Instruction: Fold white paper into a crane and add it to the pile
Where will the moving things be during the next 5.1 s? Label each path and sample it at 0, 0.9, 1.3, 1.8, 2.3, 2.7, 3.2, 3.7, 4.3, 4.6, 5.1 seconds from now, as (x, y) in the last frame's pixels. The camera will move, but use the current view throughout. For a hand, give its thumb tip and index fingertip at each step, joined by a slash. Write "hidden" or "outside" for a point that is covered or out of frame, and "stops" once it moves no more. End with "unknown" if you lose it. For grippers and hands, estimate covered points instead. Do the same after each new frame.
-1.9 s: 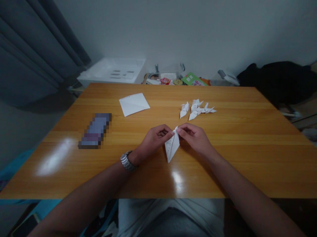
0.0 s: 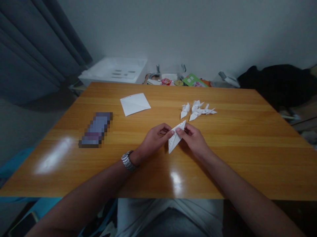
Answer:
white folded origami paper: (176, 136) (175, 132) (172, 135) (174, 132) (172, 140) (172, 140) (172, 141) (171, 140) (171, 138) (170, 135) (173, 131)
left hand: (175, 132)/(172, 134) (173, 131)/(170, 132) (170, 132)/(169, 133) (171, 129)/(168, 127) (171, 129)/(169, 130) (168, 126)/(170, 128) (171, 130)/(170, 134) (170, 127)/(170, 132) (171, 127)/(169, 131) (169, 125)/(167, 127) (170, 133)/(171, 130)
right hand: (177, 129)/(176, 131) (181, 125)/(180, 133) (176, 132)/(175, 132) (177, 130)/(178, 133) (173, 135)/(172, 139) (172, 137)/(172, 140) (172, 137)/(171, 140) (173, 136)/(172, 141) (171, 140)/(173, 142) (170, 145)/(170, 142) (177, 134)/(173, 132)

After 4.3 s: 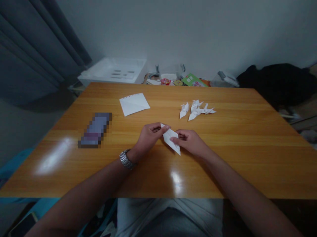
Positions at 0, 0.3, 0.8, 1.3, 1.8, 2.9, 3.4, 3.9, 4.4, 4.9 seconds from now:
white folded origami paper: (171, 138) (170, 135) (172, 131) (172, 136) (173, 136) (172, 137) stops
left hand: (170, 127)/(169, 131) (168, 125)/(167, 127) (169, 133)/(170, 130) (168, 141)/(173, 136) (171, 144)/(174, 139) (170, 136)/(168, 136) (166, 139)/(169, 134) (167, 141)/(172, 142) (168, 144)/(173, 139) (170, 145)/(174, 137)
right hand: (170, 139)/(173, 142) (170, 144)/(170, 141) (177, 133)/(173, 132) (182, 138)/(171, 133) (177, 138)/(173, 133) (175, 140)/(170, 135) (178, 140)/(178, 143) (178, 142)/(174, 145) (176, 147)/(174, 148) (176, 143)/(175, 146)

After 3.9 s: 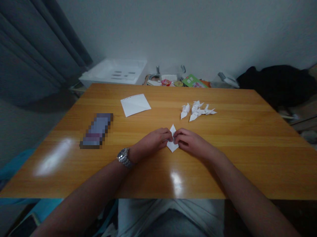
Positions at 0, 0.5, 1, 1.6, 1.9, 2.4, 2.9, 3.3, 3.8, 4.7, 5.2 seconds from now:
white folded origami paper: (172, 140) (172, 140) (172, 139) (173, 138) (173, 140) (173, 139) (173, 139) (174, 137) (174, 135) (173, 133) (172, 135)
left hand: (168, 141)/(173, 143) (169, 144)/(174, 139) (170, 146)/(175, 138) (170, 145)/(172, 145) (171, 141)/(172, 142) (172, 144)/(171, 138) (171, 138)/(170, 138) (170, 134)/(168, 136) (169, 134)/(169, 133) (169, 129)/(168, 123) (169, 135)/(162, 132)
right hand: (178, 143)/(174, 146) (177, 148)/(175, 149) (177, 144)/(176, 147) (179, 144)/(176, 146) (177, 147)/(174, 141) (177, 139)/(174, 140) (177, 136)/(176, 138) (177, 134)/(177, 136) (177, 133)/(175, 130) (176, 135)/(177, 131) (176, 133)/(173, 127)

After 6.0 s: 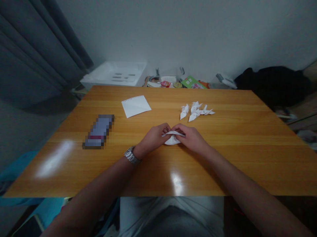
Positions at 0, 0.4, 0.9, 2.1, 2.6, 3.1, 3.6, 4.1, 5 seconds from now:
right hand: (176, 136)/(171, 133) (177, 137)/(172, 132) (174, 134)/(174, 131) (174, 134)/(174, 135) (176, 134)/(175, 135) (178, 133)/(176, 135) (179, 134)/(178, 138) (174, 138)/(173, 140) (176, 135)/(176, 135)

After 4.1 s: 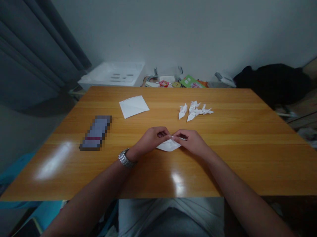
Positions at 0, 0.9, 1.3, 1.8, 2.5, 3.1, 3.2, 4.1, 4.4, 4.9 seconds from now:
white folded origami paper: (169, 144) (173, 141) (174, 139) (175, 141) (175, 141) (175, 142) stops
left hand: (172, 138)/(169, 139) (170, 135)/(171, 134) (170, 130)/(169, 131) (171, 131)/(169, 131) (171, 131)/(169, 132) (172, 134)/(171, 134) (171, 134)/(171, 135) (171, 134)/(170, 135) (170, 132)/(169, 134) (172, 138)/(173, 137)

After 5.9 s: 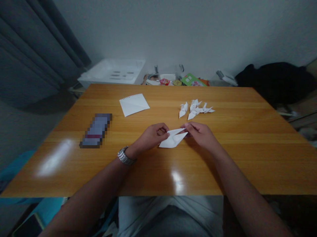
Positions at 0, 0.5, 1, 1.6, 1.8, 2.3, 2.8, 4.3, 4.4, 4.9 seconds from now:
white folded origami paper: (173, 138) (172, 132) (174, 131) (175, 135) (174, 136) (173, 136) (173, 133) (172, 130) stops
left hand: (170, 135)/(168, 134) (168, 132)/(163, 131) (174, 134)/(171, 131) (173, 132)/(170, 130) (173, 133)/(172, 132) (171, 134)/(171, 133) (170, 132)/(170, 130) (169, 127)/(169, 125) (169, 127)/(169, 125) (170, 126)/(170, 128)
right hand: (185, 124)/(181, 130) (175, 133)/(174, 130) (176, 131)/(175, 126) (179, 130)/(174, 129) (176, 132)/(173, 131) (177, 133)/(173, 132) (175, 131)/(174, 128) (180, 129)/(174, 124) stops

